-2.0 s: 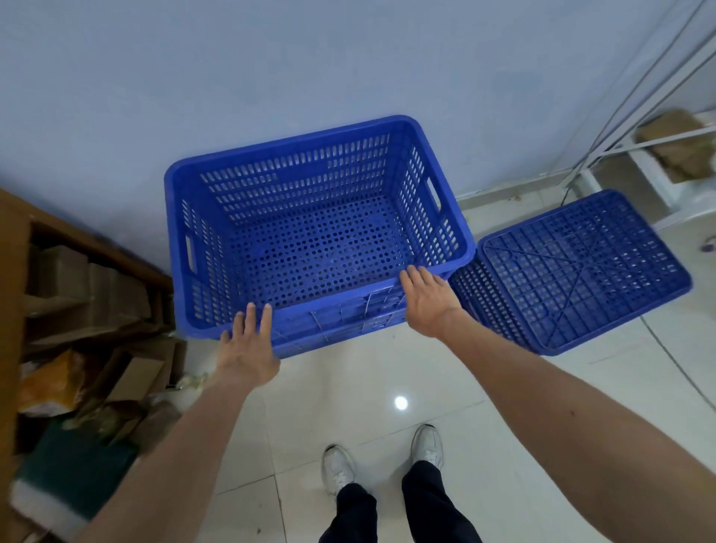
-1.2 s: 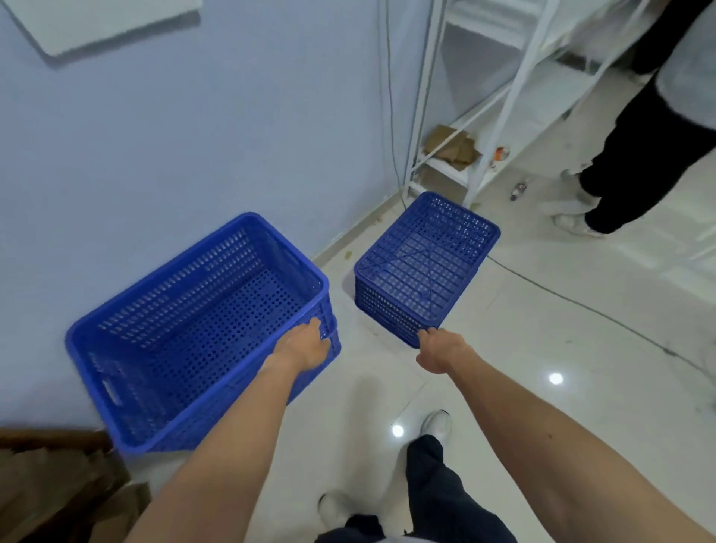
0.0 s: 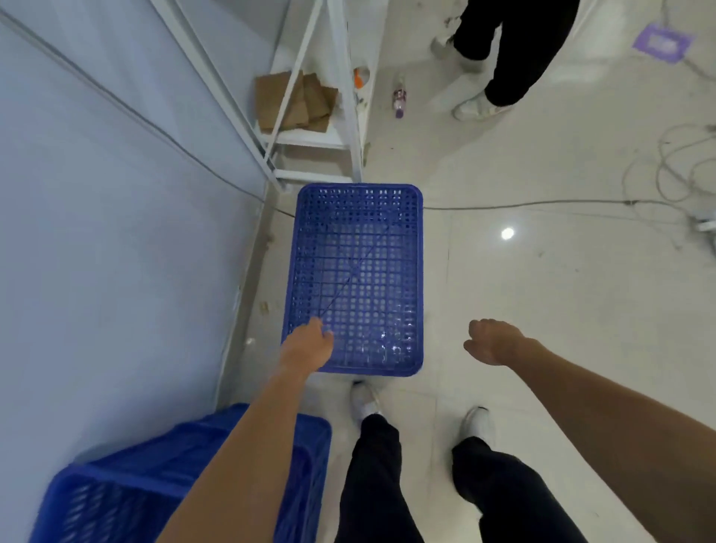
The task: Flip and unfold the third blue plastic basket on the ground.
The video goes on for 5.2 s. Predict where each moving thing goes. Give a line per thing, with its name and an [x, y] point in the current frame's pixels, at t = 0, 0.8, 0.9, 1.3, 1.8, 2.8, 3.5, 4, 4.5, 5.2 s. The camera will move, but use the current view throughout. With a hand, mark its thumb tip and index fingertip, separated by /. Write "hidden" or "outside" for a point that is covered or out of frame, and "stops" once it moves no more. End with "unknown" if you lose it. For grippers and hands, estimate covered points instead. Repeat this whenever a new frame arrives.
blue perforated plastic basket: [355, 278] [356, 278] [356, 279] [364, 280] [414, 292] [513, 303] [501, 296] [464, 293] [427, 293] [467, 295]
left hand: [329, 329]/[319, 327] [300, 302]/[287, 294] [296, 303]/[288, 297] [300, 300]/[295, 294] [348, 301]/[343, 295] [453, 317]/[451, 312] [504, 314]/[505, 308] [443, 301]/[429, 299] [369, 299]/[368, 306] [406, 304]/[407, 302]
right hand: [468, 339]/[477, 334] [412, 289]/[425, 286] [413, 287]/[424, 285] [425, 290]/[431, 288] [482, 300]/[486, 300] [593, 323]/[592, 326] [539, 301]/[548, 307] [498, 296]/[503, 290] [467, 310]/[468, 325] [512, 313]/[508, 323]

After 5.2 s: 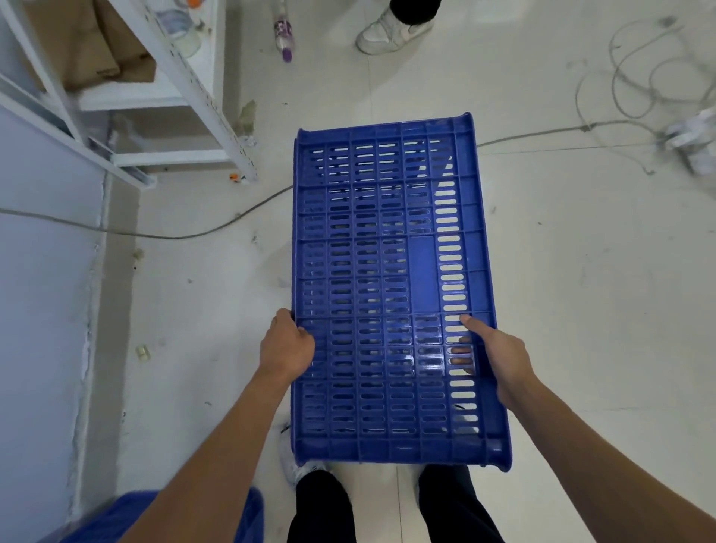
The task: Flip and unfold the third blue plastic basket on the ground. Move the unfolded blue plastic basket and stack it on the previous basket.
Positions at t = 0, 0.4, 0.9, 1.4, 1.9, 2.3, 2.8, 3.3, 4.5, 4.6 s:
blue perforated plastic basket: [395, 293] [437, 282] [397, 278] [345, 298] [323, 304] [322, 303] [328, 307] [368, 307] hidden hidden
left hand: [300, 330]/[301, 325] [342, 323]/[343, 317] [359, 299]/[362, 293] [262, 330]/[257, 326] [233, 351]/[233, 344] [222, 314]/[216, 305] [224, 310]/[218, 313] [181, 312]/[169, 321] unknown
right hand: [461, 316]/[459, 332] [511, 299]/[509, 319] [387, 322]/[391, 342] [291, 347]/[307, 329] [402, 293]/[414, 284] [411, 274]/[423, 252] [426, 274]/[432, 269] [543, 264]/[556, 252] unknown

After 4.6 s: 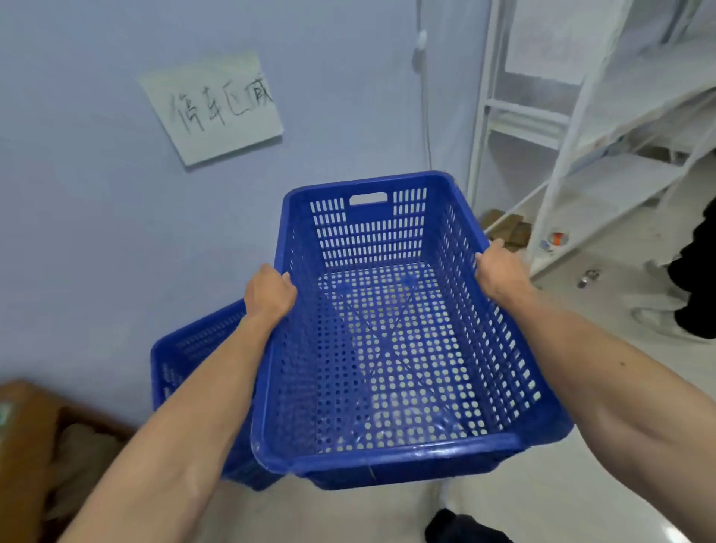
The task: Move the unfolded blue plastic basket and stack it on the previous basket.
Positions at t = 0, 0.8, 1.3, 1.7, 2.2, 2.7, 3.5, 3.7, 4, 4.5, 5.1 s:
blue perforated plastic basket: [394, 331] [292, 327] [247, 324] [221, 309] [213, 302] [217, 299] [185, 311] [187, 311] [188, 312] [198, 307] [202, 300]
left hand: [285, 276]/[272, 283] [174, 360]/[171, 381] [164, 379]/[189, 385] [197, 362]/[205, 373] [204, 335]/[222, 340] [197, 329]/[219, 335] [148, 338]/[141, 347] [140, 392]/[135, 382] [130, 393]/[126, 396] [141, 383]/[134, 384] [141, 383]/[128, 382]
right hand: [482, 255]/[499, 253] [298, 240]/[306, 238] [233, 241]/[232, 233] [187, 239]/[184, 233] [178, 249]/[172, 245] [180, 254]/[179, 240] [219, 315]/[257, 314] [253, 323]/[276, 306] [285, 298]/[280, 297] [285, 304]/[283, 299] [292, 308]/[281, 299]

